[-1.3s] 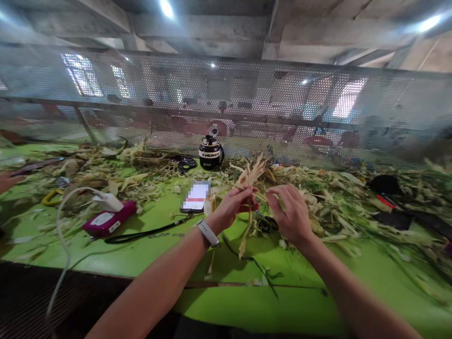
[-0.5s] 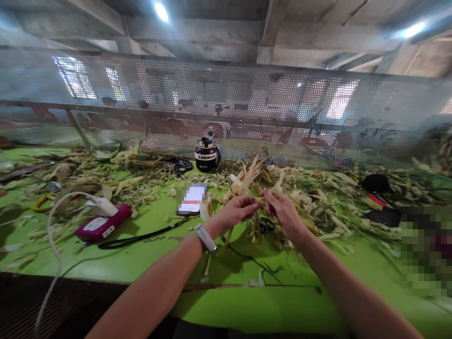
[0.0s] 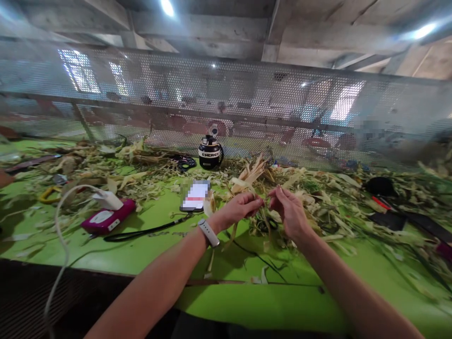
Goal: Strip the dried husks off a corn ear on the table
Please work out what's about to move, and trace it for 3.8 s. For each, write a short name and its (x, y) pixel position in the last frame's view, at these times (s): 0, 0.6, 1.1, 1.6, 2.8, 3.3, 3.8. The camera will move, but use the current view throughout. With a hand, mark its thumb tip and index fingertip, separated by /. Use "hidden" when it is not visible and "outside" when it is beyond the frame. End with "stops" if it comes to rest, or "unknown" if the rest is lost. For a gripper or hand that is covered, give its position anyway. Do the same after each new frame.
pale dried corn husk strip: (263, 203) (251, 202) (242, 197) (240, 195) (255, 204) stops
left hand: (267, 203)/(261, 210) (259, 193)/(255, 198) (247, 183)/(250, 189) (246, 187)/(244, 193) (256, 189)/(256, 195) (260, 194)/(255, 202) (256, 194)/(252, 205)
right hand: (276, 188)/(272, 196) (257, 201)/(258, 214) (264, 196)/(265, 206) (262, 199)/(266, 207) (268, 197)/(265, 200) (257, 203)/(252, 204) (258, 204)/(253, 206)

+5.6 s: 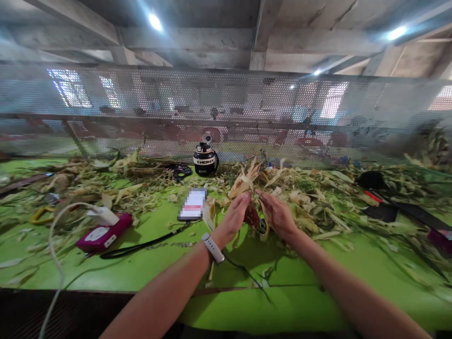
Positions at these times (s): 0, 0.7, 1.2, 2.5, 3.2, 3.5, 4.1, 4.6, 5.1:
pale dried corn husk strip: (253, 196) (235, 188) (242, 193) (258, 196) (257, 199) (250, 199) (257, 198) (261, 198) (249, 201)
left hand: (253, 195)/(253, 206) (234, 183)/(236, 182) (242, 186)/(241, 183) (260, 202)/(256, 196) (256, 201)/(253, 200) (250, 198)/(247, 196) (256, 212)/(258, 206) (261, 205)/(257, 199) (249, 196)/(244, 197)
right hand: (258, 204)/(251, 196) (279, 188)/(276, 187) (248, 208)/(246, 212) (261, 197)/(261, 203) (262, 196)/(263, 196) (257, 209)/(249, 204) (261, 200)/(258, 204) (262, 200)/(263, 202) (253, 203)/(252, 208)

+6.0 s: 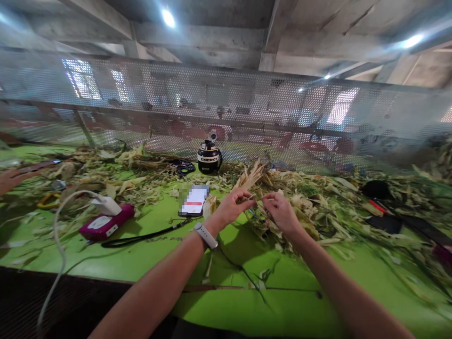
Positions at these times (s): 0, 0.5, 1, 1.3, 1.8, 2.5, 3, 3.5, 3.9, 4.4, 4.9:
left hand: (257, 202)/(252, 200) (253, 202)/(250, 201) (255, 204)/(252, 202) (257, 206)/(249, 200) (259, 207)/(251, 200) (260, 210)/(260, 204) (260, 208)/(259, 200) (259, 207)/(257, 196) (258, 207)/(255, 199) (259, 208)/(252, 201) (261, 211)/(256, 205)
right hand: (262, 199)/(262, 200) (262, 211)/(250, 205) (263, 202)/(261, 212) (263, 198)/(262, 204) (268, 207)/(264, 208) (265, 206)/(265, 213) (264, 202)/(264, 207) (263, 201)/(260, 205) (263, 202)/(265, 206) (259, 204)/(264, 203) (260, 204)/(262, 204)

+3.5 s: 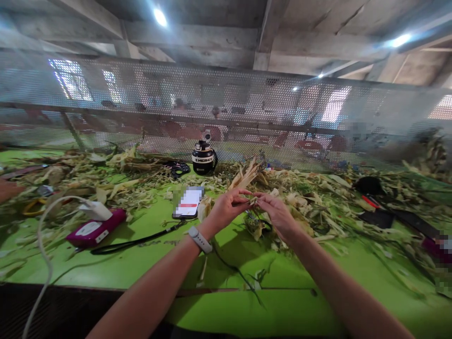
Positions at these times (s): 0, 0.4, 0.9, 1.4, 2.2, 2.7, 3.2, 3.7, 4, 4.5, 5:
pale dried corn husk strip: (253, 202) (253, 204) (253, 206) (253, 205) (255, 206) (262, 220) (261, 219) (262, 207) stops
left hand: (254, 207)/(252, 196) (253, 207)/(250, 199) (254, 208)/(247, 201) (255, 211)/(251, 205) (255, 210)/(252, 206) (261, 224)/(260, 212) (265, 225)/(266, 224) (263, 215)/(262, 216) (258, 209)/(259, 209) (260, 212)/(261, 215) (262, 216)/(260, 220)

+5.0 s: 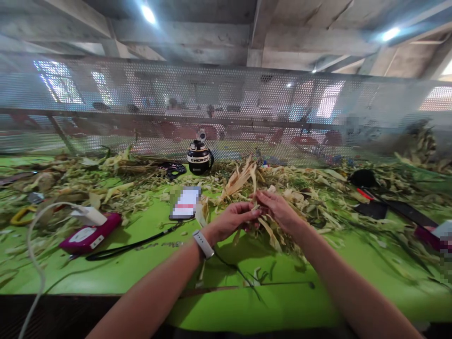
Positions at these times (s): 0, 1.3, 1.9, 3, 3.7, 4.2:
pale dried corn husk strip: (256, 203) (242, 194) (242, 200) (244, 204) (249, 206) (251, 209)
left hand: (259, 213)/(257, 217) (245, 194)/(243, 189) (244, 195)/(244, 192) (245, 195)/(243, 188) (251, 200)/(251, 190) (254, 204)/(253, 193)
right hand: (256, 194)/(252, 201) (244, 212)/(244, 215) (242, 215)/(249, 220) (245, 217)/(252, 223) (256, 190)/(262, 207) (254, 195)/(261, 209)

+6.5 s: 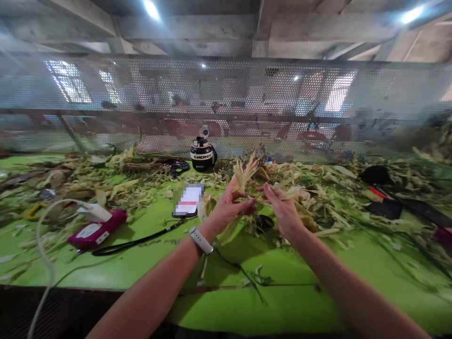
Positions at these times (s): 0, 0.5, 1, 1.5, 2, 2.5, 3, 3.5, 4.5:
pale dried corn husk strip: (249, 200) (250, 199) (252, 200) (240, 198) (252, 215) (258, 224) (251, 204) (245, 204) (243, 201)
left hand: (256, 202)/(246, 180) (256, 198)/(256, 205) (262, 208)/(259, 213) (250, 194)/(246, 202) (261, 209)/(259, 219) (271, 226)/(257, 235) (260, 208)/(257, 214) (246, 190)/(252, 192) (248, 192)/(249, 191)
right hand: (264, 187)/(260, 191) (262, 189)/(257, 191) (265, 188)/(261, 195) (246, 206)/(252, 219) (276, 184)/(272, 182) (248, 198)/(252, 209) (260, 197)/(269, 207) (274, 186)/(273, 192) (240, 210)/(244, 222)

